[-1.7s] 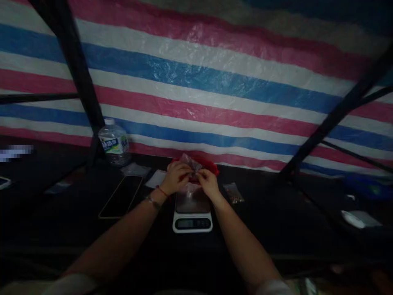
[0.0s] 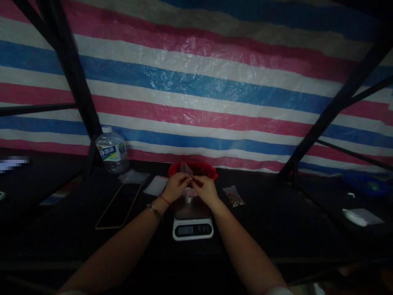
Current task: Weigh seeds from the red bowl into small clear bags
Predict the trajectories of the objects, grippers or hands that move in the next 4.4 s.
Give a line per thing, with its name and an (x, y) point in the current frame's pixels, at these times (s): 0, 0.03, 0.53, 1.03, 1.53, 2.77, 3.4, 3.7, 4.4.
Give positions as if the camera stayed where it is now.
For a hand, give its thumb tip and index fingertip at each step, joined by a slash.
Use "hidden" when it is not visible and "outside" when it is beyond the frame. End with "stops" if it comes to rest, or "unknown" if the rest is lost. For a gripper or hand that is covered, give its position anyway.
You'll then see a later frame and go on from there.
small clear plastic bag: (187, 170) (187, 171) (187, 171) (189, 173) (191, 180) hidden hidden hidden hidden
small clear measuring cup: (190, 195) (190, 195) (190, 195) (190, 195) (190, 195) hidden (186, 179) hidden hidden
left hand: (190, 179)/(192, 181) (190, 179)/(192, 181) (191, 178)/(192, 180) (194, 180)/(193, 182) (191, 187)/(198, 170) (186, 182)/(183, 188) (189, 185)/(191, 180) (189, 176)/(190, 168) (191, 179)/(189, 174)
right hand: (192, 182)/(189, 177) (192, 182)/(189, 177) (196, 178)/(194, 179) (197, 180)/(190, 175) (191, 183)/(188, 176) (193, 184)/(186, 174) (192, 181)/(189, 178) (193, 179)/(190, 178) (188, 171)/(184, 168)

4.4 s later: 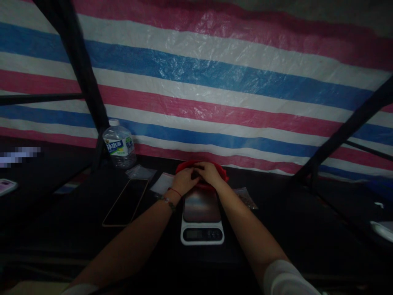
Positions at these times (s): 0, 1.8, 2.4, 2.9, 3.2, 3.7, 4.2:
left hand: (199, 178)/(197, 172) (197, 177)/(196, 174) (197, 176)/(195, 170) (196, 174)/(194, 166) (197, 175)/(195, 169) (197, 175)/(196, 171) (198, 175)/(194, 160)
right hand: (197, 169)/(192, 166) (204, 174)/(198, 175) (200, 167)/(192, 166) (203, 182)/(200, 177) (203, 182)/(202, 179) (204, 172)/(197, 170) (198, 170)/(193, 167)

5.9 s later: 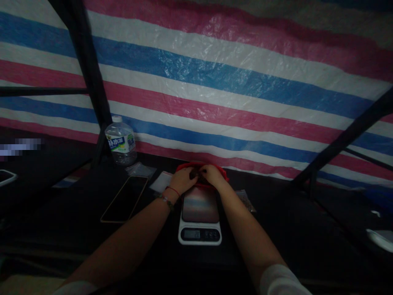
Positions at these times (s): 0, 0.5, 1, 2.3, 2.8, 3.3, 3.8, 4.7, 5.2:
right hand: (202, 173)/(197, 173) (196, 171)/(190, 165) (205, 168)/(196, 165) (204, 174)/(200, 175) (200, 168)/(195, 166) (200, 169)/(194, 167) (199, 169)/(194, 169) (204, 169)/(198, 169) (197, 170)/(194, 170)

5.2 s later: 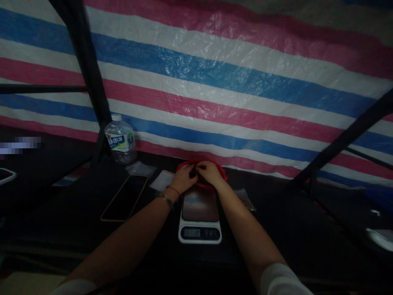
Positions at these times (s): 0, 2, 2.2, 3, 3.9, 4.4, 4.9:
small clear plastic bag: hidden hidden (177, 180) hidden (186, 176) (191, 179) (192, 180)
small clear measuring cup: hidden (204, 195) (204, 195) (204, 195) (204, 195) (206, 178) (198, 177)
right hand: (197, 169)/(194, 169) (213, 187)/(210, 179) (216, 185)/(213, 180) (200, 180)/(200, 179) (203, 204)/(199, 190) (201, 185)/(202, 169) (200, 183)/(196, 169)

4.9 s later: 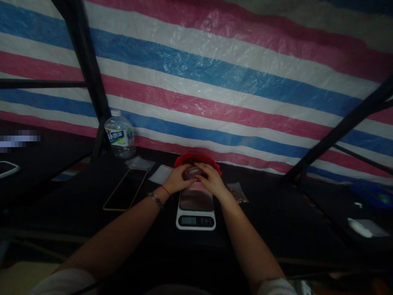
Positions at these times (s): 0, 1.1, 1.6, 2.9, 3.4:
small clear plastic bag: (189, 174) (179, 167) (179, 165) hidden hidden
small clear measuring cup: (195, 171) (196, 189) (196, 189) hidden hidden
left hand: (195, 179)/(194, 169) (184, 168)/(182, 160) (184, 167)/(181, 160) (191, 171)/(191, 162) (192, 170)/(190, 161)
right hand: (197, 176)/(193, 164) (187, 171)/(187, 164) (192, 170)/(186, 169) (195, 169)/(189, 165) (195, 170)/(191, 169)

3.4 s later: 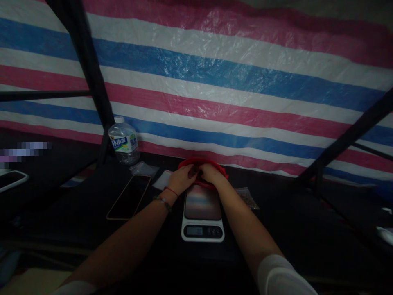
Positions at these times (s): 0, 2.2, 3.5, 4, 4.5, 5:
right hand: (200, 175)/(195, 174) (196, 179)/(191, 173) (196, 177)/(191, 172) (199, 167)/(194, 165) (196, 169)/(189, 167) (198, 166)/(192, 164)

